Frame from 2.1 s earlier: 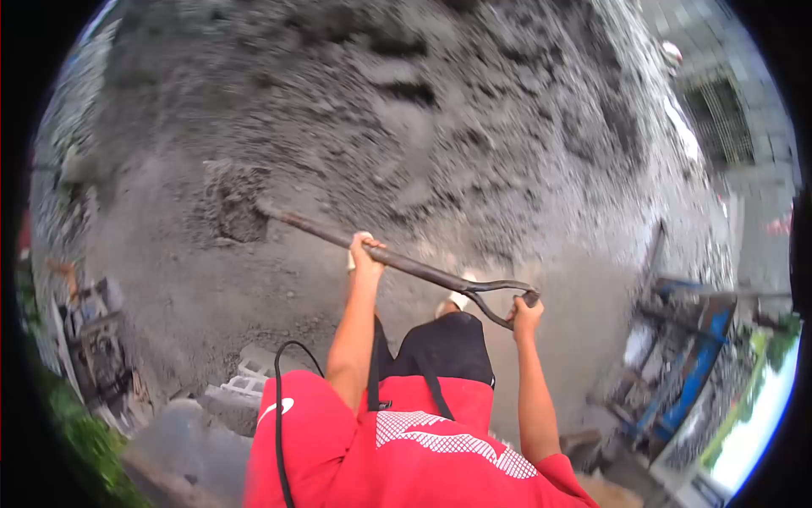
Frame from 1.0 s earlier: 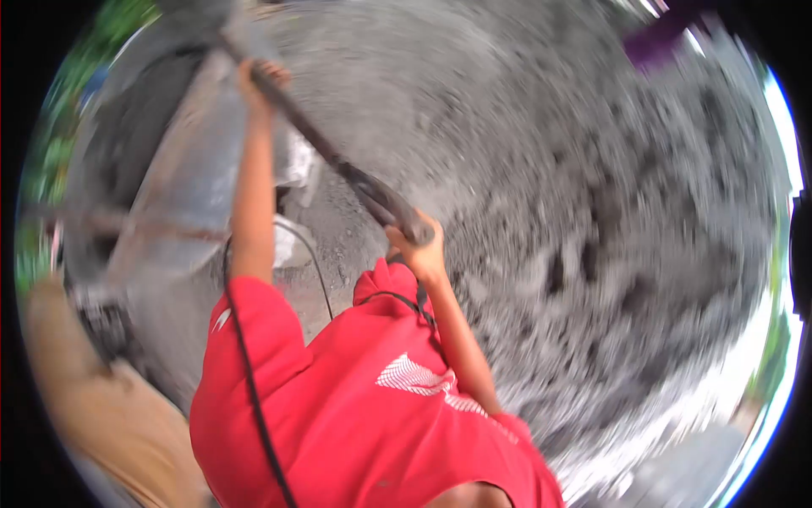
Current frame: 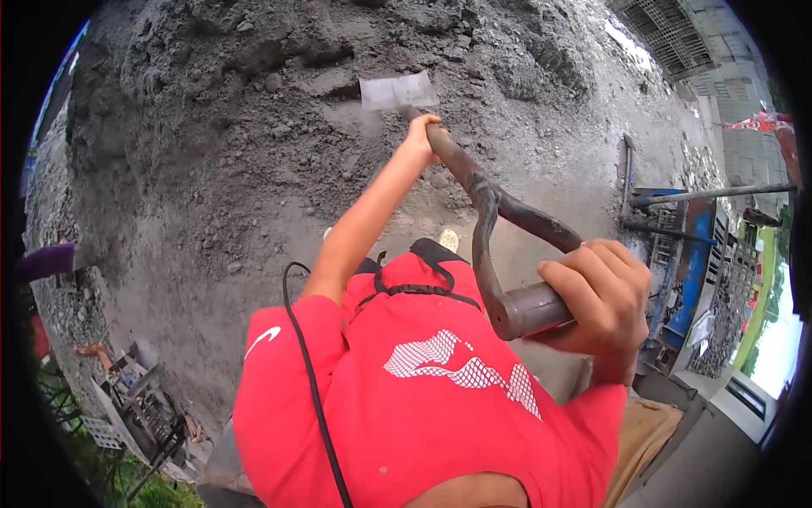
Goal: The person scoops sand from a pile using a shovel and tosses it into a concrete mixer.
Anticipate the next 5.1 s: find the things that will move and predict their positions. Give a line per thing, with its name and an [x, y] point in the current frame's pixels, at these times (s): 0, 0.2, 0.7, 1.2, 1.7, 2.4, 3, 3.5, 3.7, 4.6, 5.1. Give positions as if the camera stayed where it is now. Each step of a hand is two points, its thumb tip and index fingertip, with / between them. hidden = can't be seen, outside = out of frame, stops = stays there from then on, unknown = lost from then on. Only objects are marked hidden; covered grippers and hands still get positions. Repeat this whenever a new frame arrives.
metal shovel with D-handle: [441, 142] [391, 75] [261, 93] [257, 82] [263, 82] [272, 117] [275, 99] [272, 70] [282, 65] [340, 144] [394, 172]
left hand: [435, 116]/[438, 127] [376, 60]/[391, 70] [230, 127]/[231, 120] [222, 130]/[216, 125] [236, 121]/[232, 115] [251, 148]/[248, 143] [248, 131]/[245, 125] [246, 94]/[243, 87] [270, 79]/[271, 72] [325, 193]/[322, 196] [391, 163]/[393, 170]
right hand: [539, 288]/[554, 274] [455, 124]/[455, 111] [251, 144]/[248, 136] [243, 140]/[246, 130] [256, 139]/[260, 131] [270, 166]/[277, 161] [261, 152]/[268, 147] [264, 113]/[272, 108] [284, 104]/[295, 100] [346, 224]/[345, 216] [447, 269]/[444, 261]

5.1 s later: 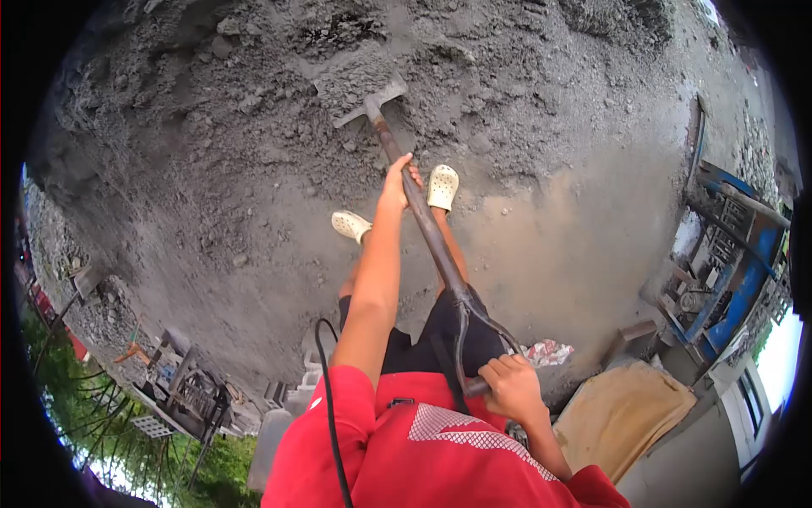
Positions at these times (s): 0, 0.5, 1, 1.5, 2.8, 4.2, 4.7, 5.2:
metal shovel with D-handle: [412, 193] [452, 199] [294, 245] outside [234, 424] [235, 337] [243, 372] [246, 377]
left hand: [408, 155]/[411, 165] [450, 176]/[447, 183] [293, 236]/[297, 240] outside [254, 268]/[269, 278] [153, 447]/[120, 428] [160, 458]/[116, 435] [138, 451]/[97, 418]
right hand: [491, 385]/[489, 376] [557, 336]/[556, 344] [486, 263]/[491, 265] [226, 493]/[215, 491] outside [302, 393]/[298, 382] [314, 423]/[308, 409] [322, 436]/[317, 422]

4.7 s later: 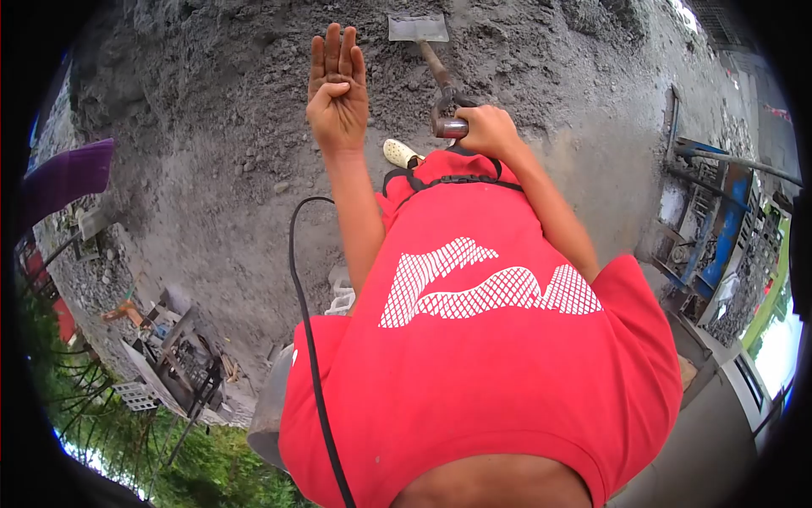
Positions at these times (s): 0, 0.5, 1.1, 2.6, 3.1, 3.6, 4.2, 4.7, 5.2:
metal shovel with D-handle: [439, 74] [444, 72] [446, 60] [460, 48] [468, 48] [455, 83] [453, 87] [439, 82] [416, 98]
left hand: [342, 83]/[318, 38] [338, 54]/[327, 12] [353, 17]/outside [341, 11]/[357, 34] [410, 63]/[417, 70] [451, 77]/[460, 90] [450, 91]/[456, 107] [434, 91]/[434, 105] [387, 134]/[394, 129]
right hand: [466, 135]/[462, 125] [473, 143]/[469, 134] [472, 127]/[471, 117] [481, 123]/[469, 109] [474, 118]/[473, 106] [460, 125]/[457, 103] [460, 139]/[462, 122] [447, 144]/[443, 129] [416, 168]/[413, 155]

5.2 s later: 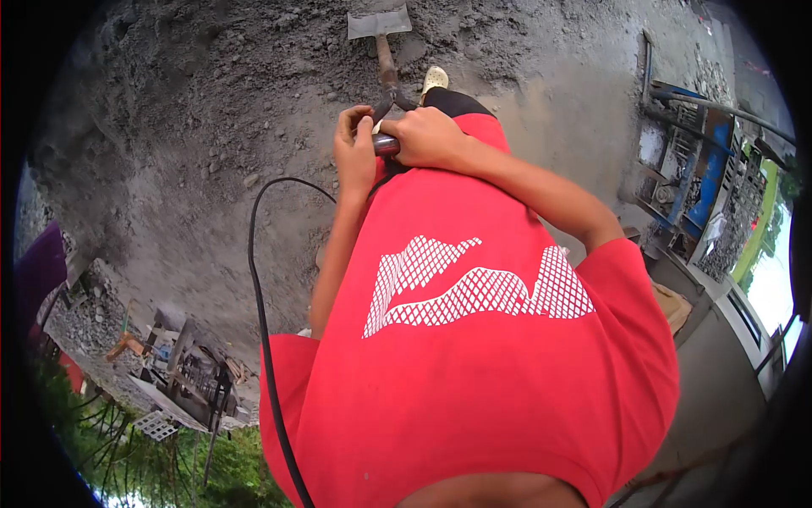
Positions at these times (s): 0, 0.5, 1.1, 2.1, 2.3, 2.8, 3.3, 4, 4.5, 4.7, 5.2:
metal shovel with D-handle: [388, 74] [373, 64] [364, 54] [381, 86] [368, 77] [368, 74] [375, 78] [434, 22] [452, 35] [454, 39] [256, 119]
left hand: [361, 118]/[368, 111] [358, 122]/[362, 113] [345, 115]/[348, 108] [387, 182]/[395, 178] [367, 160]/[376, 159] [368, 159]/[375, 154] [385, 136]/[397, 131] [462, 47]/[465, 58] [460, 30]/[460, 35] [466, 34]/[467, 38] [301, 80]/[307, 80]
right hand: [399, 151]/[392, 136] [387, 145]/[387, 134] [379, 138]/[382, 130] [421, 196]/[416, 192] [402, 177]/[398, 175] [400, 169]/[395, 164] [410, 160]/[402, 141] [524, 76]/[524, 79] [548, 85]/[549, 88] [557, 89]/[558, 91] [450, 22]/[449, 24]

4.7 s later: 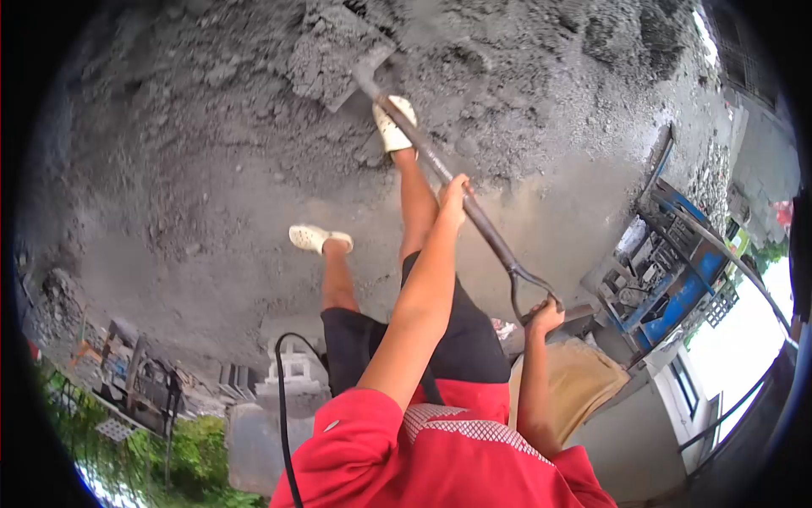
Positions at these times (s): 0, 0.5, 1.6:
metal shovel with D-handle: [444, 175] [178, 347] [240, 499]
left hand: [464, 176]/[463, 182] [214, 369]/[221, 365] [219, 462]/[225, 460]
right hand: [551, 294]/[550, 298] [434, 271]/[433, 270] outside

